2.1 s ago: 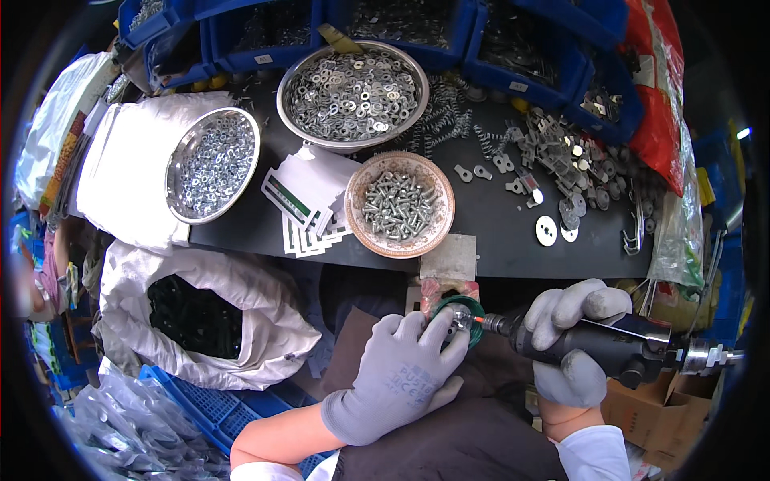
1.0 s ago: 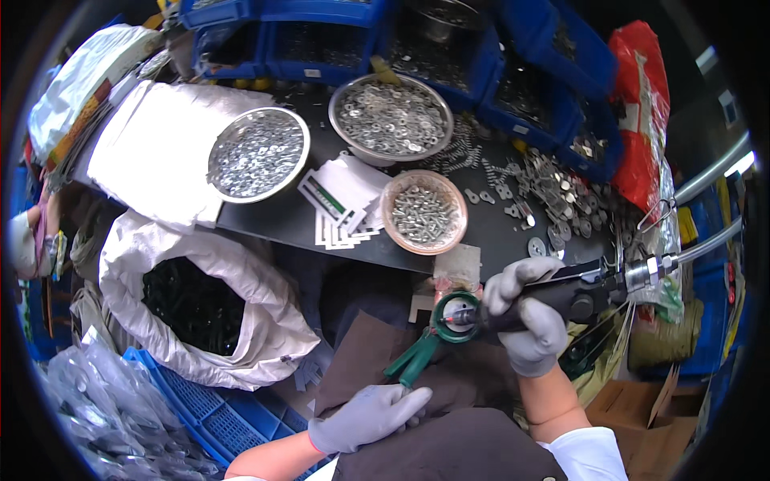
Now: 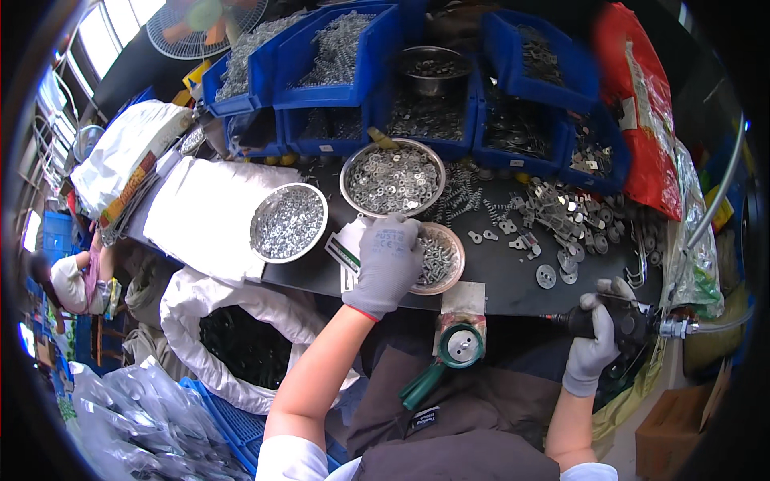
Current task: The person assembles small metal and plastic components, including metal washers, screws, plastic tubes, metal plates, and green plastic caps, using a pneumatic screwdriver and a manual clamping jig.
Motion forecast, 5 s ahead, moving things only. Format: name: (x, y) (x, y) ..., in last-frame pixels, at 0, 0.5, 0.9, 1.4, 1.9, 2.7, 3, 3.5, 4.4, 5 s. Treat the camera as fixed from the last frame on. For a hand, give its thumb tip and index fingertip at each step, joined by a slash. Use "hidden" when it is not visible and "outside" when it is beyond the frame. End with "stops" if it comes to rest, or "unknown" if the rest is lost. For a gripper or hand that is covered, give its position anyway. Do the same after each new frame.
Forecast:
black pneumatic screwdriver: (616, 325) (582, 262) (608, 245) (580, 267) (615, 332) (616, 355) (610, 344) (603, 331) (599, 340) (560, 326)
green caulking gun handle: (452, 354) (452, 354) (452, 354) (452, 354) (452, 354) (452, 354) (452, 354) (452, 354) (470, 334) (469, 342)
small silver screw: hidden hidden hidden hidden (448, 297) (479, 339) (476, 351) (481, 330) (474, 338) (468, 334)
left hand: (415, 243)/(418, 236) (566, 301)/(552, 276) (582, 286)/(581, 279) (437, 247)/(429, 241) (434, 284)/(451, 280) (462, 333)/(474, 324) (457, 356)/(466, 343) (461, 381)/(467, 330) (460, 398)/(472, 355) (463, 401)/(476, 356)
right hand: (600, 308)/(615, 277) (565, 260)/(579, 240) (561, 263)/(568, 245) (552, 263)/(569, 241) (619, 329)/(637, 277) (630, 365)/(644, 290) (642, 348)/(642, 284) (627, 330)/(628, 277) (612, 339)/(617, 290) (539, 334)/(564, 280)

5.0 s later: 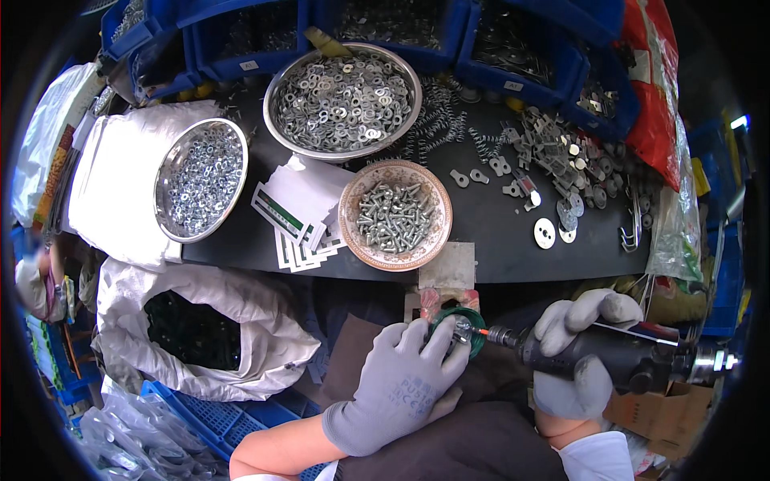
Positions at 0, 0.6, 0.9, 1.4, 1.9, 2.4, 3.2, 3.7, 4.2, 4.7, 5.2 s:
black pneumatic screwdriver: (608, 356) hidden hidden hidden hidden hidden outside outside outside hidden (643, 347)
green caulking gun handle: (461, 332) (458, 320) (447, 337) (447, 337) (447, 337) (447, 337) (447, 337) (445, 339) (448, 338) (444, 329) (445, 343)
small silver screw: hidden hidden hidden (399, 236) (472, 348) (478, 380) (451, 364) (437, 370) (432, 365) (436, 379) hidden
left hand: (451, 392)/(466, 342) (446, 390)/(457, 342) (425, 289)/(429, 275) (429, 236)/(427, 215) (458, 356)/(467, 333) (456, 390)/(468, 370) (371, 378)/(372, 349) (398, 396)/(407, 385) (416, 404)/(407, 406) (416, 383)/(415, 397) (377, 302)/(364, 291)
right hand: (584, 373)/(610, 280) (513, 339)/(518, 294) (612, 380)/(650, 271) (645, 364)/(673, 289) (682, 411)/(708, 301) (677, 376)/(687, 291) (579, 405)/(612, 319) (549, 435)/(598, 349) (544, 431)/(590, 340) (485, 371)/(505, 319) (597, 308)/(615, 276)

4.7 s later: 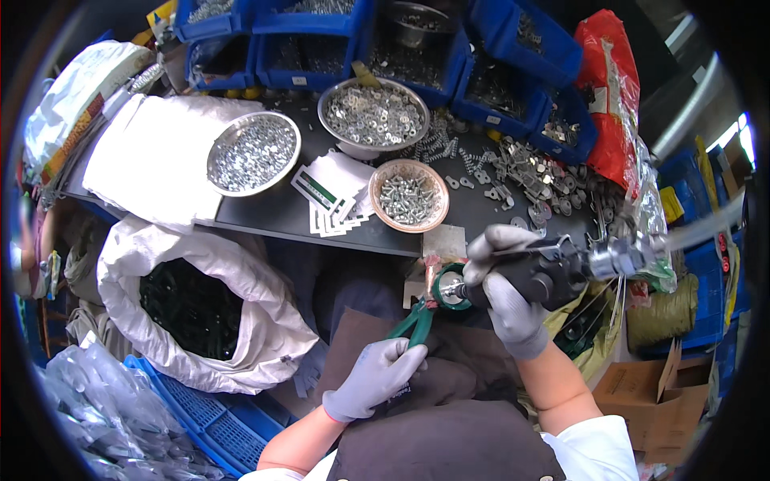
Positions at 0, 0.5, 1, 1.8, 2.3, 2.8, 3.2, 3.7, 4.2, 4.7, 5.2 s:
black pneumatic screwdriver: (535, 274) (590, 283) (598, 280) hidden hidden (616, 247) stops
green caulking gun handle: (443, 296) (451, 294) (451, 294) (451, 294) (451, 294) (451, 294) (451, 294) (451, 294) (451, 294) (451, 294) (469, 287)
grey piston disc: hidden hidden hidden hidden hidden (494, 275) (464, 284) (472, 281) (465, 282) (465, 282) (531, 261)
left hand: (419, 349)/(417, 368) (393, 258)/(381, 254) (356, 131)/(351, 126) (459, 293)/(451, 290) (385, 219)/(384, 194) (239, 167)/(232, 163) (396, 245)/(401, 234) (436, 310)/(459, 289) (372, 287)/(372, 277) (379, 304)/(377, 300) (395, 294)/(401, 291)
right hand: (486, 278)/(495, 232) (570, 285)/(582, 258) (594, 278)/(611, 275) (570, 219)/(580, 204) (548, 253)/(553, 231) (490, 300)/(491, 261) (455, 314)/(457, 278) (468, 312)/(469, 285) (492, 291)/(497, 283) (468, 322)/(472, 289) (464, 312)/(468, 255)

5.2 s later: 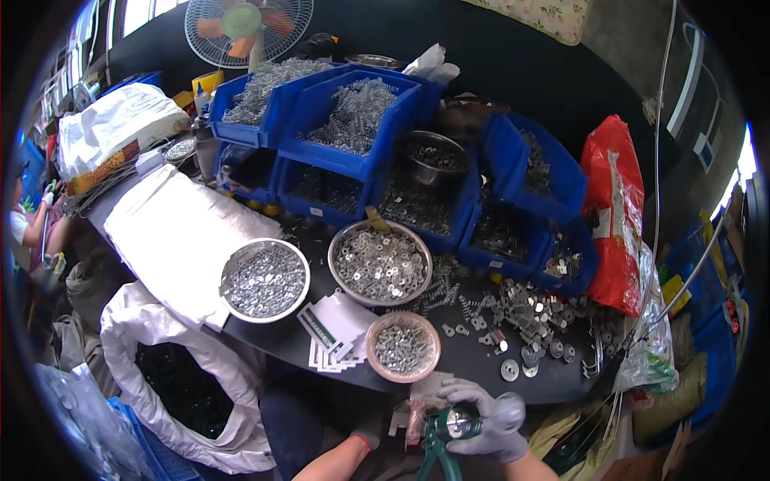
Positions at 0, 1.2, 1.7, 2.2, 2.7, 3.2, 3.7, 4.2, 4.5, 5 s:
green caulking gun handle: (448, 429) (322, 387) (279, 339) (251, 310) (351, 390) (432, 423) (438, 436) outside (409, 450) (344, 439)
translucent plastic tube: hidden hidden outside outside outside (690, 234) (570, 312) (586, 365) (527, 406) (456, 403)
grey piston disc: (507, 412) (405, 283) hidden hidden hidden (594, 438) hidden hidden hidden hidden
long metal plunger rod: (479, 421) (281, 295) (255, 275) (234, 206) (343, 300) (444, 368) hidden hidden hidden hidden
left hand: (387, 412)/(394, 410) (356, 413)/(353, 402) (319, 373)/(314, 357) (284, 328)/(289, 329) (361, 383)/(352, 358) (444, 427)/(432, 388) (460, 436)/(451, 389) outside/(472, 459) (410, 439)/(430, 403) (344, 430)/(363, 396)
right hand: (443, 447)/(453, 400) (652, 380)/(654, 356) outside outside outside (698, 312)/(664, 251) (482, 413)/(485, 363) (540, 470)/(529, 428) (513, 451)/(524, 435) (522, 456)/(522, 462)

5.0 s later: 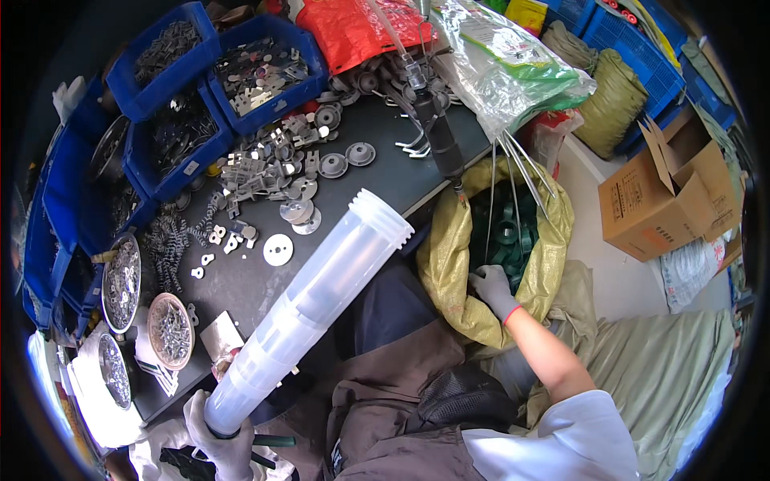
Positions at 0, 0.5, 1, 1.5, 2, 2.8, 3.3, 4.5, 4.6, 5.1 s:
green caulking gun handle: (229, 433) (239, 467) outside outside outside outside outside (404, 333) stops
translucent plastic tube: (307, 307) (367, 406) (303, 395) (280, 404) (315, 439) (277, 402) (178, 345) (303, 395) (301, 398) (289, 410)
green plastic cap: hidden (497, 312) (433, 283) (409, 296) (516, 359) (458, 277) hidden (257, 424) (259, 425) hidden
green and white label sticker: (152, 365) (152, 365) (152, 365) (152, 365) (152, 365) (152, 365) (152, 365) (152, 365) (152, 365) (158, 342)
left hand: (234, 421)/(197, 393) (279, 464)/(258, 425) (240, 457)/(205, 439) (221, 460)/(186, 446) (245, 476)/(219, 448) (228, 456)/(191, 431) (202, 453)/(152, 436) (340, 399)/(362, 391) (318, 410)/(320, 396) (186, 377)/(165, 373)
right hand: (469, 272)/(479, 274) (489, 400)/(441, 323) (407, 313)/(376, 308) (331, 336)/(344, 321) (425, 472)/(384, 453) (388, 320)/(358, 271) (371, 215)/(337, 231) (270, 350)/(239, 333) (202, 386)/(177, 370) (167, 343)/(161, 328)

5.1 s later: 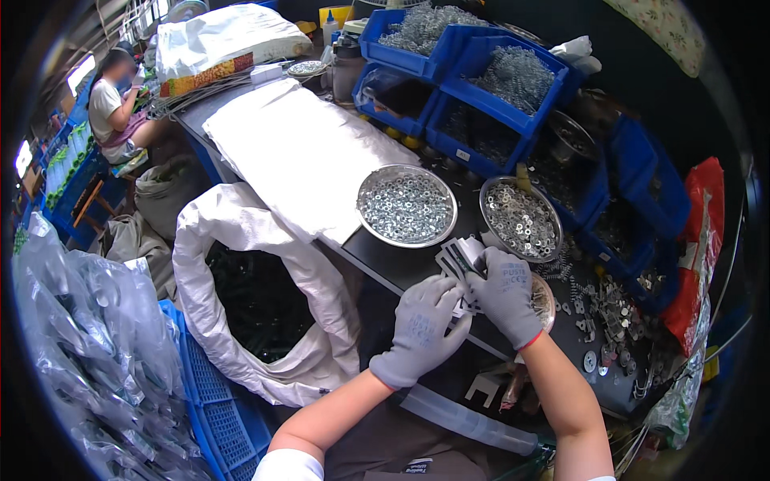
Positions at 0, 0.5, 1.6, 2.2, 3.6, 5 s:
green caulking gun handle: (541, 455) (541, 455) (541, 455) (541, 455) (541, 455) (600, 414)
translucent plastic tube: (469, 421) (469, 421) (469, 421) (469, 421) (469, 423) (524, 356)
green plastic cap: hidden hidden (379, 379) (379, 379) (365, 385) (426, 288)
green and white label sticker: (462, 262) (490, 310) (492, 422) (478, 438) (476, 430) (549, 375)
left hand: (463, 318)/(458, 292) (475, 332)/(476, 329) (464, 447)/(470, 445) (418, 421)/(431, 385) (433, 443)/(462, 425) (445, 381)/(459, 364)
right hand: (469, 276)/(481, 266) (503, 324)/(507, 312) (513, 437)/(509, 435) (485, 463)/(490, 440) (473, 464)/(486, 439) (586, 408)/(613, 382)

